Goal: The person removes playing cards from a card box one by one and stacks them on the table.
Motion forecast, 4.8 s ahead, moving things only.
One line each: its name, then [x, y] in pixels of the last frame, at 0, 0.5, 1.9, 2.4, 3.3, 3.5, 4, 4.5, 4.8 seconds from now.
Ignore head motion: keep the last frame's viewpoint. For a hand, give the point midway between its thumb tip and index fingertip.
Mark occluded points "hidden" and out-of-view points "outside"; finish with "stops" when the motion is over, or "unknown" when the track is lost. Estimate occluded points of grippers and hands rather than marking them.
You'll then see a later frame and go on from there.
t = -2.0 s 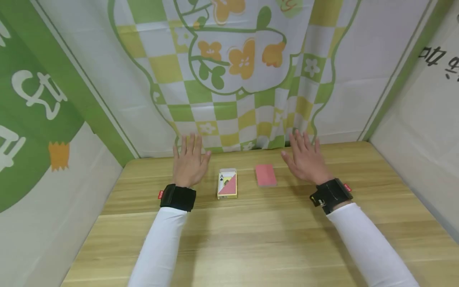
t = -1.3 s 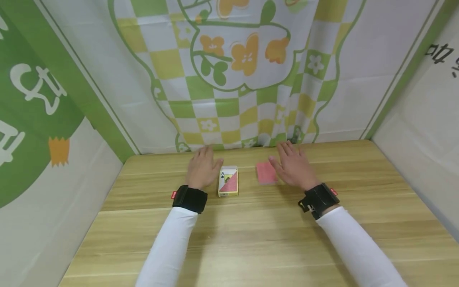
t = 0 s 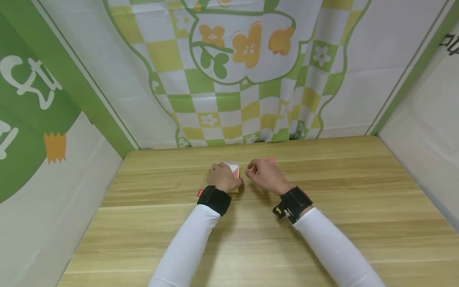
playing card box: [231, 176] [235, 174] [238, 170] [240, 169] [236, 168] [234, 168] [233, 165] stops
left hand: [225, 174] [227, 175] [232, 169] [235, 170] [233, 171] [231, 170] [231, 168] stops

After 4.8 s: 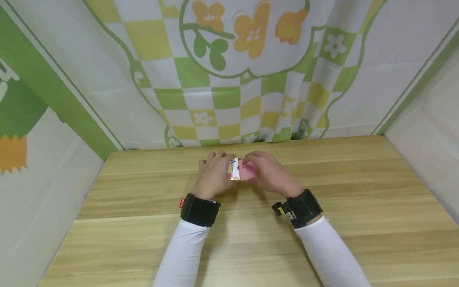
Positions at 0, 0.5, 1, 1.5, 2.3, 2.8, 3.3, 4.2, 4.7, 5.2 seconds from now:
playing card box: [233, 169] [233, 168] [232, 169] [224, 166] [226, 166] stops
red-backed playing card: [247, 170] [248, 171] [250, 172] [264, 165] [269, 166] [266, 168] [265, 168] [265, 169] [264, 169] [267, 181]
left hand: [229, 171] [231, 170] [231, 172] [218, 168] [221, 168] stops
right hand: [241, 172] [240, 173] [243, 174] [254, 161] [259, 166] [258, 168] [258, 170] [258, 172] [258, 172] [253, 159]

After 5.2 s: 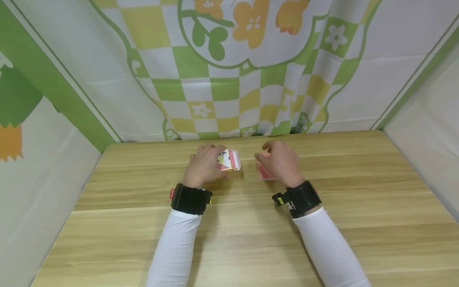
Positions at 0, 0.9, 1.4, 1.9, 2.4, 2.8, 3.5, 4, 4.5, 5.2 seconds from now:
red-backed playing card: hidden [242, 160] [243, 162] [244, 161] [245, 163] [246, 163] [254, 155] [267, 153] [267, 157] [266, 159]
left hand: [222, 162] [231, 164] [228, 164] stops
right hand: [252, 153] [236, 162] [240, 162] [241, 157] [236, 168] [240, 168] [251, 162] [260, 158] [259, 161] [260, 165]

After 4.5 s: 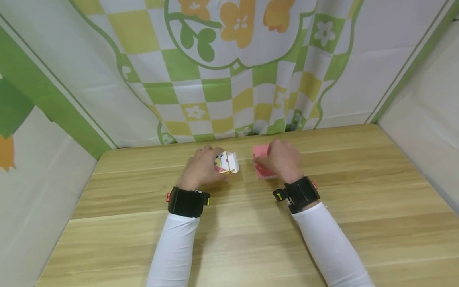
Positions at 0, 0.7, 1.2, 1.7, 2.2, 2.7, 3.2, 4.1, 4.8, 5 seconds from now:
right hand: [255, 160] [255, 164] [255, 164] [255, 166] [255, 166] [254, 167] [251, 163] [232, 167] stops

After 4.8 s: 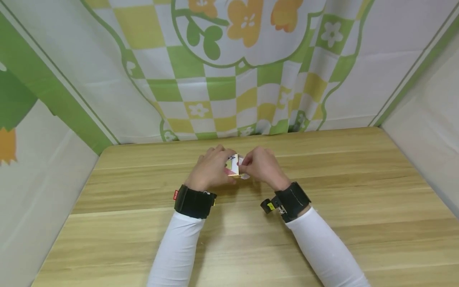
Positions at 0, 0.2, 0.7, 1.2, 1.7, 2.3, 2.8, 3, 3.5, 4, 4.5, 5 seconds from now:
red-backed playing card: hidden [241, 164] [245, 163] [246, 164] [246, 165] [254, 157] [264, 156] [264, 157] [264, 159] stops
right hand: [235, 168] [235, 168] [245, 163] [239, 167] [240, 171] [250, 164] [257, 161] [256, 161] [257, 163] stops

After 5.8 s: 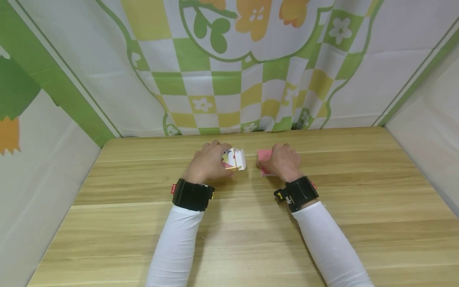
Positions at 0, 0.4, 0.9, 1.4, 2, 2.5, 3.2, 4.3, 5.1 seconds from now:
red-backed playing card: [266, 158] [266, 158] hidden hidden hidden [270, 168] stops
red-backed playing card: hidden hidden hidden hidden [244, 158] [247, 159] [248, 161] [250, 162] [263, 147]
right hand: [259, 163] [260, 162] [237, 153] [236, 160] [238, 161] [246, 159] [237, 165] [245, 167] [258, 156]

